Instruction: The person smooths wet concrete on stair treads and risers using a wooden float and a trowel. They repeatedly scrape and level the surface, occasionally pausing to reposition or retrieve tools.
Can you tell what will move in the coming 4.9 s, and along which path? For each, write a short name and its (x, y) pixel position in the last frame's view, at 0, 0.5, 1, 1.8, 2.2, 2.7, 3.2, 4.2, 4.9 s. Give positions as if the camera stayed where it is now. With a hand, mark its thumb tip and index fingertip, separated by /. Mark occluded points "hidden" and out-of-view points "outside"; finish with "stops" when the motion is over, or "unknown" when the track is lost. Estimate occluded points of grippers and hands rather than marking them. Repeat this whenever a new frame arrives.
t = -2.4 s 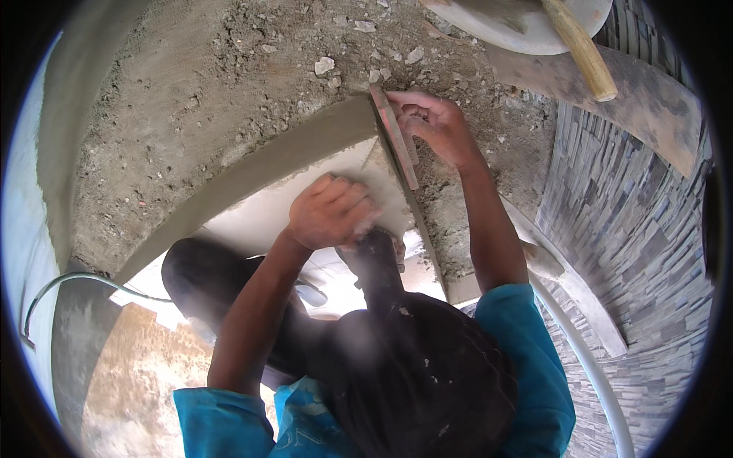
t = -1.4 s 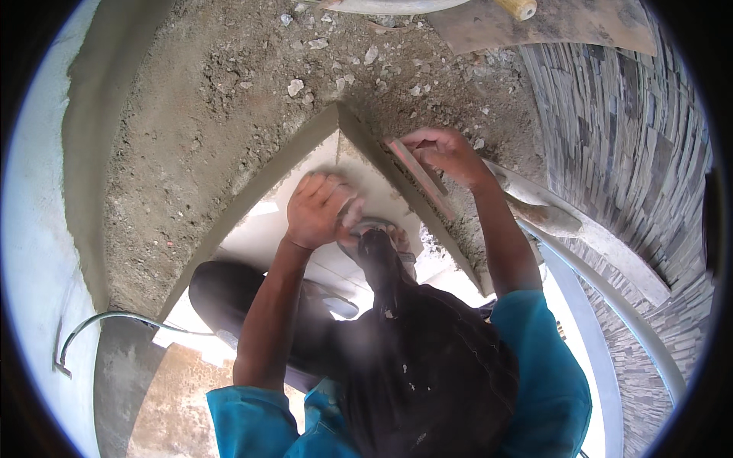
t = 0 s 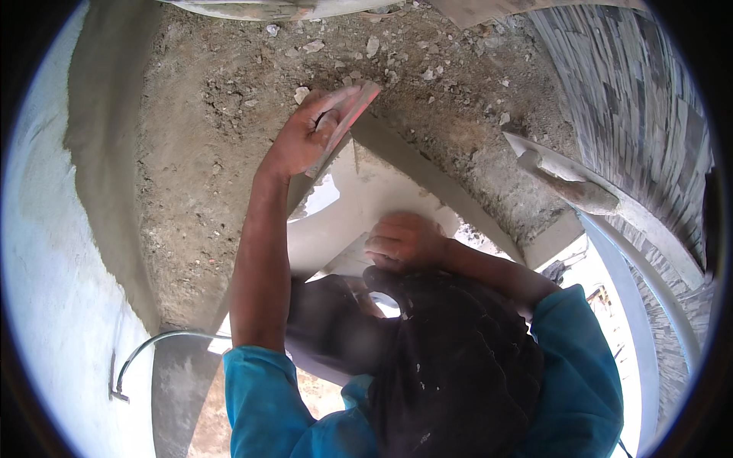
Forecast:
red rectangular plastering float: (342, 126) (283, 162) (334, 152) (331, 149) (268, 214) (304, 181) (331, 140) (291, 198) (272, 218)
left hand: (335, 116)/(350, 94) (272, 153)/(287, 120) (318, 156)/(347, 121) (317, 154)/(345, 118) (267, 205)/(279, 178) (293, 189)/(315, 154) (319, 136)/(332, 105) (292, 187)/(303, 161) (272, 211)/(288, 181)
right hand: (372, 258)/(373, 251) (376, 254)/(377, 250) (377, 254)/(378, 249) (378, 247)/(377, 245) stops

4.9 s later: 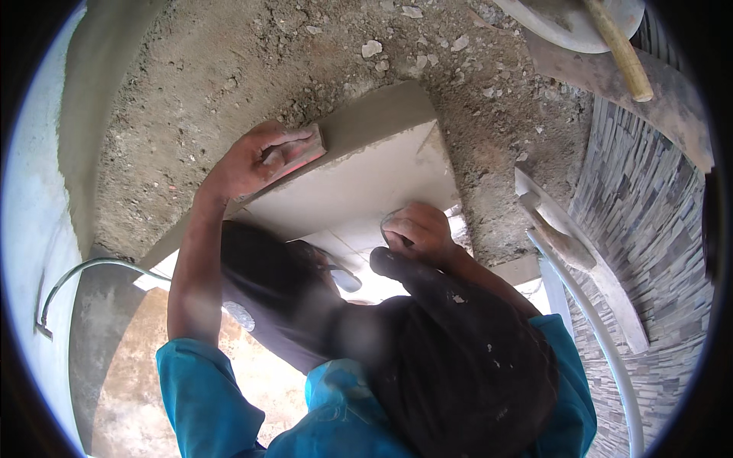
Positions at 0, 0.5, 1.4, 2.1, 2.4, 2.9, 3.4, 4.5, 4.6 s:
red rectangular plastering float: (282, 160) (353, 128) (294, 140) (325, 124) (322, 145) (383, 101) (240, 190) (437, 113) (431, 112)
left hand: (283, 153)/(316, 127) (327, 134)/(379, 114) (275, 148)/(320, 124) (302, 137)/(351, 110) (300, 148)/(349, 126) (357, 101)/(405, 81) (223, 197)/(234, 152) (454, 231)/(448, 228) (452, 235)/(446, 230)
right hand: (389, 229)/(391, 227) (390, 226)/(390, 223) (390, 227)/(391, 224) (390, 226)/(391, 225) (389, 227)/(389, 225) (389, 227)/(388, 225) (383, 233)/(381, 225) (449, 89)/(442, 68) (441, 87)/(432, 66)

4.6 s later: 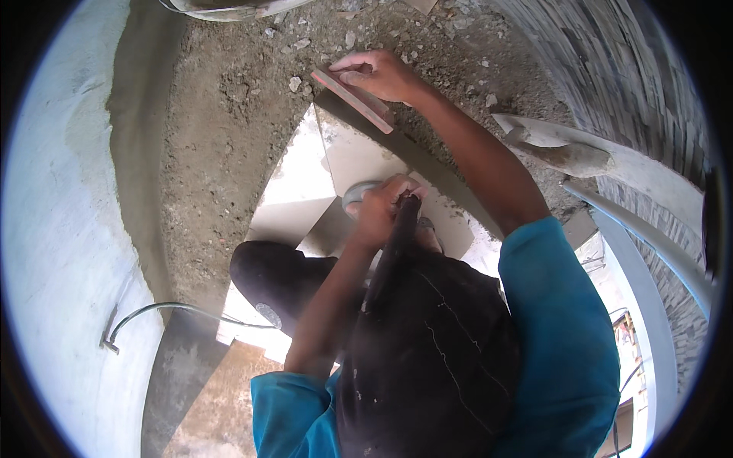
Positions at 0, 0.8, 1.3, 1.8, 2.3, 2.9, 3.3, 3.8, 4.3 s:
red rectangular plastering float: (353, 100) (388, 124) (389, 128) (382, 129) (364, 114) (375, 110) (370, 73) (329, 75) outside
left hand: (421, 196)/(416, 194) (419, 191)/(412, 188) (418, 190)/(412, 189) (418, 192)/(413, 189) (364, 175)/(359, 170) (368, 155)/(363, 140) (368, 161)/(368, 140) (373, 155)/(376, 141) (381, 161)/(378, 141)
right hand: (343, 77)/(333, 67) (370, 107)/(355, 98) (377, 117)/(360, 110) (372, 115)/(356, 108) (355, 103)/(338, 90) (369, 99)/(357, 88) (356, 65)/(343, 60) (310, 84)/(307, 86) outside

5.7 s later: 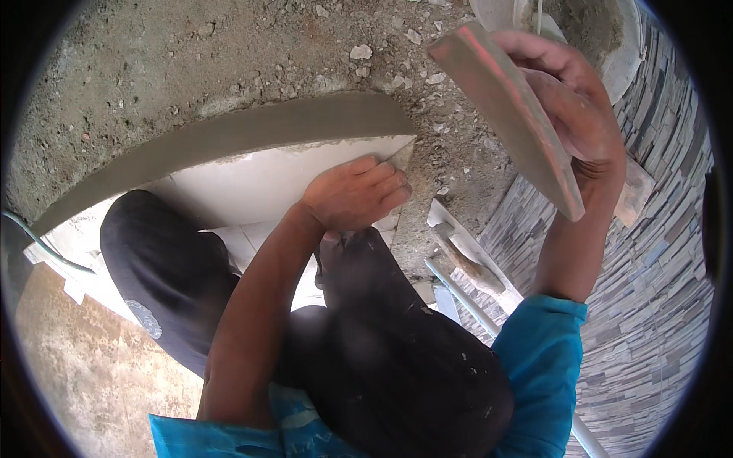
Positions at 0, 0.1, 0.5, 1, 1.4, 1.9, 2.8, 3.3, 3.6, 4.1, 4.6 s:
red rectangular plastering float: (510, 114) (438, 92) (403, 99) (422, 98) (373, 81) (361, 89) (422, 194) (259, 110) (287, 106) (285, 116) (283, 118)
left hand: (385, 201)/(397, 191) (379, 204)/(387, 196) (392, 202)/(397, 193) (392, 201)/(400, 193) (394, 201)/(399, 194) (396, 201)/(403, 194) (357, 171)/(385, 154) (251, 124)/(278, 46) (274, 105)/(321, 85) (286, 107)/(320, 100) (285, 109)/(317, 98)
right hand: (529, 78)/(486, 48) (416, 62)/(398, 46) (382, 88)/(365, 85) (403, 89)/(384, 84) (387, 84)/(364, 84) (369, 85)/(365, 86) (499, 189)/(438, 97) (307, 254)/(309, 247) (300, 244)/(305, 242) (305, 244)/(306, 243) (305, 248)/(304, 244)

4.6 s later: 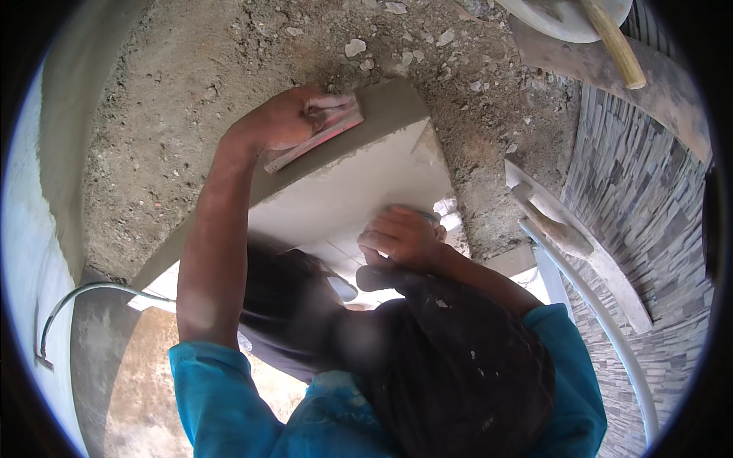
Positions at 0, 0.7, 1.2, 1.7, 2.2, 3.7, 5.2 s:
red rectangular plastering float: (318, 131) (336, 113) (349, 114) (341, 113) (332, 122) (322, 138) (363, 121)
left hand: (316, 122)/(345, 100) (339, 107)/(352, 85) (355, 105)/(370, 81) (336, 106)/(363, 80) (320, 115)/(358, 83) (323, 133)/(351, 107) (350, 112)/(392, 89)

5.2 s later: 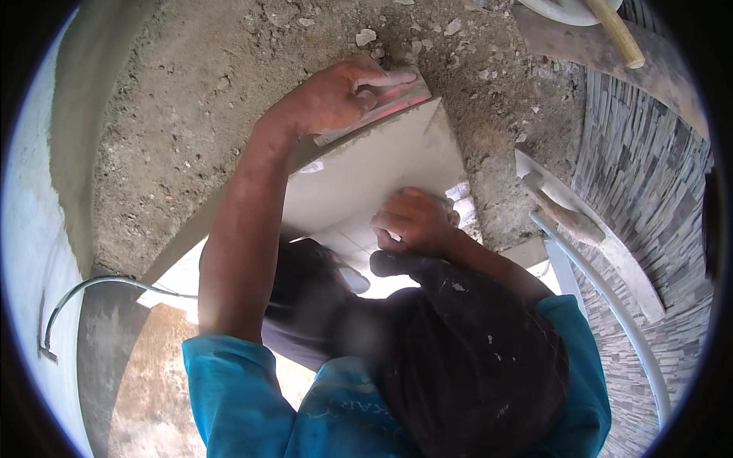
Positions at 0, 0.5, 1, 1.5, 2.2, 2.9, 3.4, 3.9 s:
red rectangular plastering float: (378, 105) (293, 126) (222, 192) (303, 145) (324, 253) (487, 97) (407, 77) (473, 152)
left hand: (365, 96)/(406, 74) (288, 115)/(313, 92) (229, 186)/(240, 164) (296, 149)/(329, 122) (284, 290)/(269, 210) (188, 239)/(175, 219) (185, 257)/(186, 241) (199, 267)/(195, 247)
right hand: (385, 227)/(384, 226) (383, 225)/(382, 224) (387, 223)/(385, 222) (383, 224)/(381, 220) (382, 216)/(340, 230) (500, 100)/(495, 67) (416, 64)/(406, 38) (475, 150)/(464, 122)

